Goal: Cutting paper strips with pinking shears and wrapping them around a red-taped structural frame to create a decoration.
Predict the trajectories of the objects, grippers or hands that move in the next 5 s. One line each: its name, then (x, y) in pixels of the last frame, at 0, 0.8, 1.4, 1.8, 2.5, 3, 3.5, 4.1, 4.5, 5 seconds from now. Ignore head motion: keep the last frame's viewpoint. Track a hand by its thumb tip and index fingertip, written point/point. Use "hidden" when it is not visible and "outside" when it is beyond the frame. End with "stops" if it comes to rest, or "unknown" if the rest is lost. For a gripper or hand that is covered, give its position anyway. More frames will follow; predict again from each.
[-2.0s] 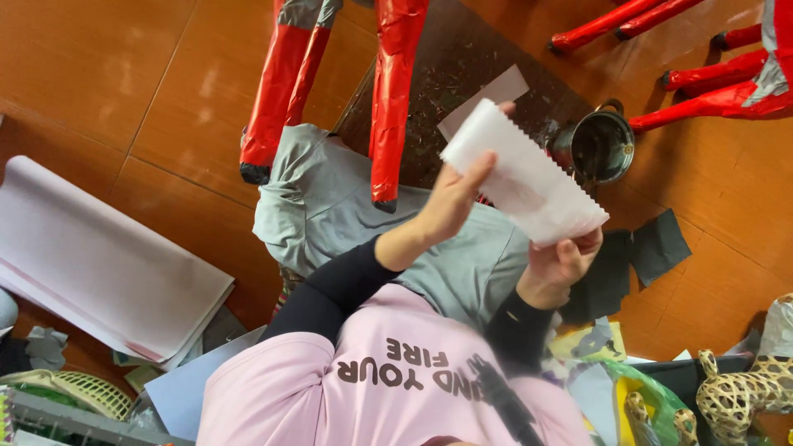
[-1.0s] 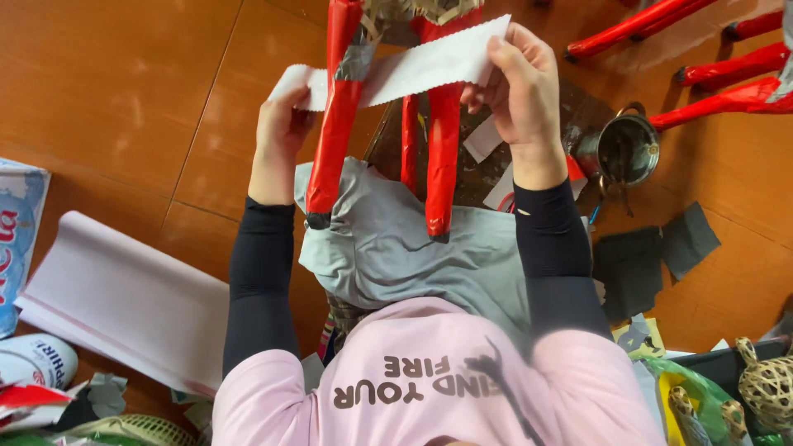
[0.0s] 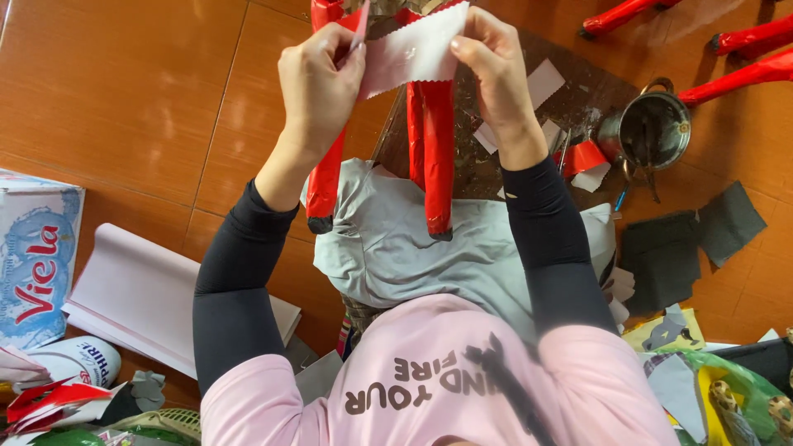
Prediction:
red paper-covered bamboo animal frame: (396, 87) (391, 81) (407, 61) (398, 45) (409, 47) (406, 48) (406, 43) (404, 40) (406, 40) (397, 46)
red and white pinked paper strip: (403, 56) (416, 56) (402, 13) (372, 19) (367, 25) (363, 28) (361, 25) (361, 26) hidden hidden
left hand: (361, 43)/(357, 47) (366, 49)/(365, 43) (377, 55)/(390, 35) outside outside outside outside outside (290, 35)/(299, 9) (338, 156)/(318, 113)
right hand: (459, 42)/(444, 43) (466, 40)/(464, 56) outside/(423, 6) unknown

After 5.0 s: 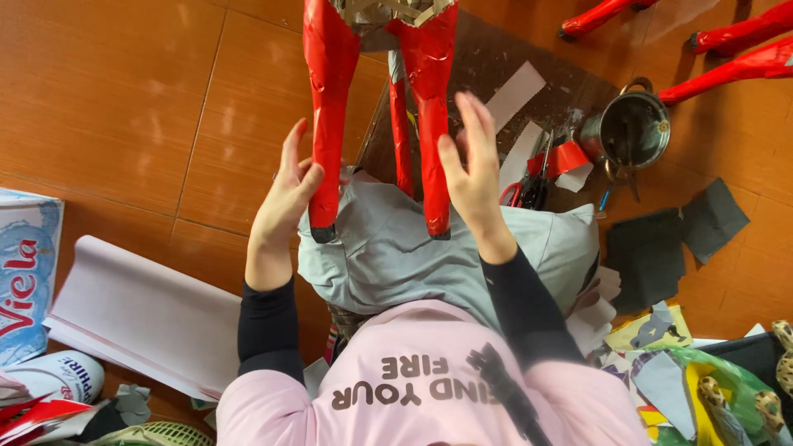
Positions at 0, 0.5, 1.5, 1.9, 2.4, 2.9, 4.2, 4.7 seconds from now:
red paper-covered bamboo animal frame: (378, 52) (372, 58) (373, 72) stops
red and white pinked paper strip: (567, 160) (567, 160) (567, 160) (567, 160) (566, 151) (504, 168) (447, 158) (448, 158)
thin glue brush stick: (629, 166) (629, 166) hidden hidden hidden hidden (507, 169) (459, 135)
left hand: (324, 163)/(304, 120) (346, 187)/(309, 135) (439, 219)/(443, 220) (431, 217)/(434, 219) (450, 218)/(454, 202) (432, 211)/(446, 195) (429, 205)/(434, 196) (434, 208)/(440, 198)
right hand: (436, 143)/(452, 103) (410, 178)/(443, 133) (474, 193)/(476, 182) (506, 185)/(512, 183) (537, 167)/(538, 170) (511, 148)/(512, 145) (516, 177)/(508, 170) (468, 174)/(458, 155)

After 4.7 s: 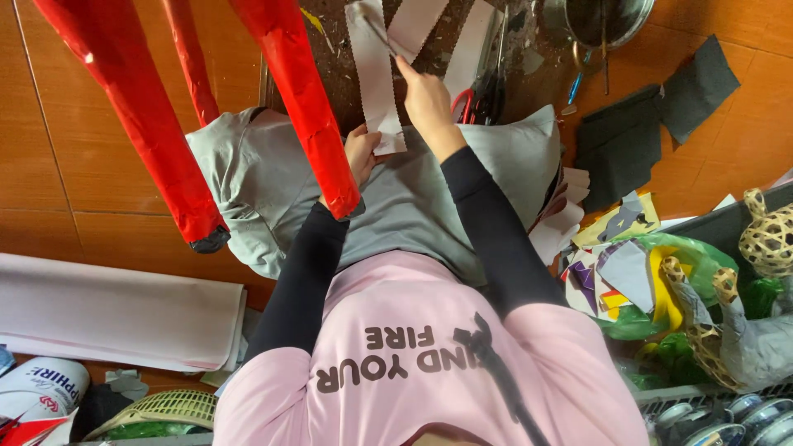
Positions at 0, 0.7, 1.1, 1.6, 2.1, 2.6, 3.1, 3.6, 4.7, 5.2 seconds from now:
red paper-covered bamboo animal frame: (186, 50) (186, 50) (186, 50) (186, 50) (186, 50) (186, 50) (186, 50) (186, 50) (186, 50) outside
red and white pinked paper strip: (375, 77) (378, 92) (375, 91) (377, 95) (382, 94) (393, 98) (421, 103) (533, 185) outside outside
thin glue brush stick: (384, 40) (407, 160) (419, 104) (402, 50) (427, 34) (598, 25) stops
left hand: (379, 136)/(385, 120) (369, 117)/(382, 114) (370, 125)/(387, 122) (371, 141)/(387, 138) (370, 142)/(387, 138) (373, 99)/(391, 87) (393, 112)/(413, 113) (406, 192)/(406, 178) outside outside
right hand: (411, 86)/(394, 62) (435, 196)/(425, 174) (440, 153)/(434, 127) (420, 98)/(408, 69) (447, 90)/(439, 60) (570, 50)/(579, 24) (453, 125)/(451, 122) (653, 280)/(621, 180) outside outside

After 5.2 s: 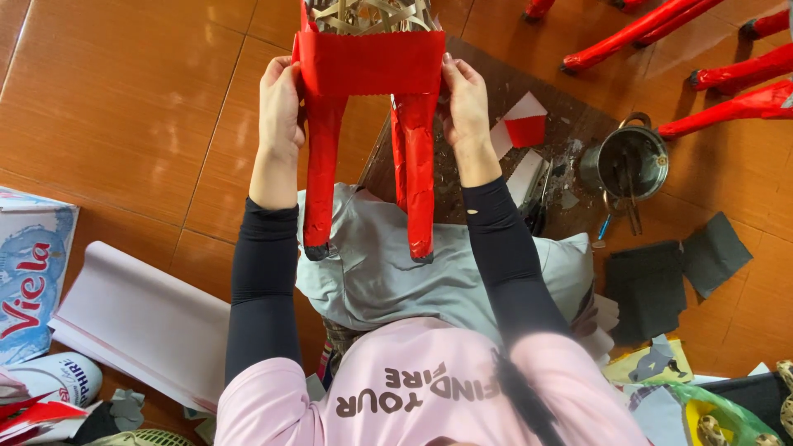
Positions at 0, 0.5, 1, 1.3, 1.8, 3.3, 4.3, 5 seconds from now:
red paper-covered bamboo animal frame: (369, 87) (370, 85) (379, 90) (387, 82) (362, 156) stops
red and white pinked paper strip: (370, 63) (372, 64) (382, 68) (393, 59) hidden (377, 80) stops
red and white pinked paper strip: (524, 176) (524, 176) (524, 176) (524, 176) (524, 176) (454, 195) (446, 203) (450, 197)
thin glue brush stick: (629, 198) (629, 198) (629, 198) hidden hidden hidden (578, 205) (477, 180)
left hand: (294, 61)/(302, 62) (294, 52)/(322, 58) (303, 49)/(349, 60) (343, 78)/(369, 64) (358, 229)/(363, 234) (438, 221)/(443, 220) (430, 226)/(435, 221) (442, 221)/(448, 212)
right hand: (447, 55)/(437, 65) (445, 68)/(442, 51) (466, 76)/(455, 37) (467, 106)/(459, 83) (534, 234)/(530, 211) (473, 241)/(474, 241) (568, 217)/(551, 214) (493, 220)/(492, 203)

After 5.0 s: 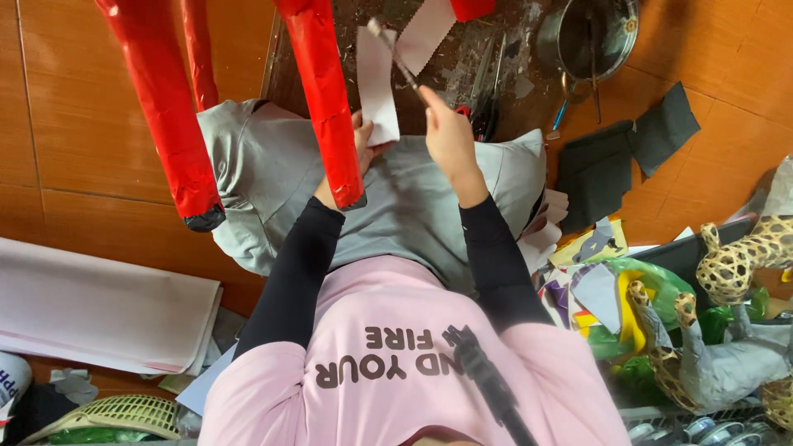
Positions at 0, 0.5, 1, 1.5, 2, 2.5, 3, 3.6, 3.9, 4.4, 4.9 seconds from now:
red and white pinked paper strip: (377, 84) (399, 50) (387, 91) (381, 87) (385, 86) (381, 91) (388, 84) (446, 81) (443, 78) (514, 135) outside
thin glue brush stick: (396, 56) (461, 66) (403, 85) (407, 55) (393, 43) (415, 140) (444, 159) (621, 43) stops
left hand: (370, 118)/(376, 104) (397, 90)/(397, 67) (387, 145)/(389, 130) (385, 146)/(393, 138) (388, 147)/(397, 133) (384, 137)/(394, 130) (386, 110)/(403, 108) (419, 84)/(442, 84) (451, 104)/(446, 75) (495, 170)/(475, 112) outside
right hand: (428, 111)/(424, 87) (470, 137)/(472, 110) (432, 125)/(421, 101) (426, 110)/(421, 80) (418, 93)/(409, 64) (441, 184)/(427, 163) (462, 204)/(457, 183) (474, 109)/(471, 82) (500, 97)/(497, 91) (581, 140)/(569, 138) outside

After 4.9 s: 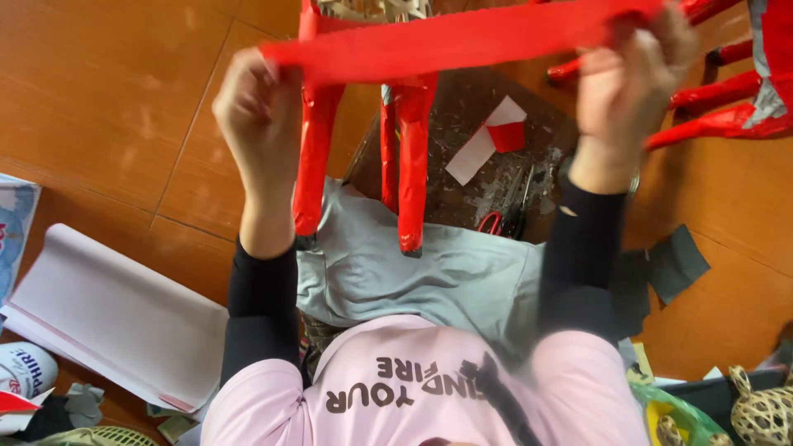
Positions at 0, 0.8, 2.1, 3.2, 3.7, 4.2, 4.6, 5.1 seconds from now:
red paper-covered bamboo animal frame: (365, 81) (365, 81) (345, 63) (359, 67) (364, 56) (349, 62) (260, 95) (251, 101)
red and white pinked paper strip: (352, 46) (352, 46) (346, 63) (359, 68) (364, 56) (351, 39) hidden hidden
red and white pinked paper strip: (458, 41) (349, 2) (347, 15) (363, 15) (368, 9) (356, 98) (350, 143) (328, 147)
left hand: (295, 69)/(300, 66) outside/(242, 13) outside/(279, 10) (281, 27)/(315, 21) (259, 35)/(289, 22) (309, 177)/(301, 126) (244, 123)/(271, 130) (253, 116)/(267, 111)
right hand: (614, 24)/(615, 9) (464, 7)/(437, 20) (426, 40)/outside (439, 46)/(424, 17) (456, 67)/(413, 45) (400, 196)/(388, 136) (345, 158)/(347, 131) (331, 161)/(329, 134)

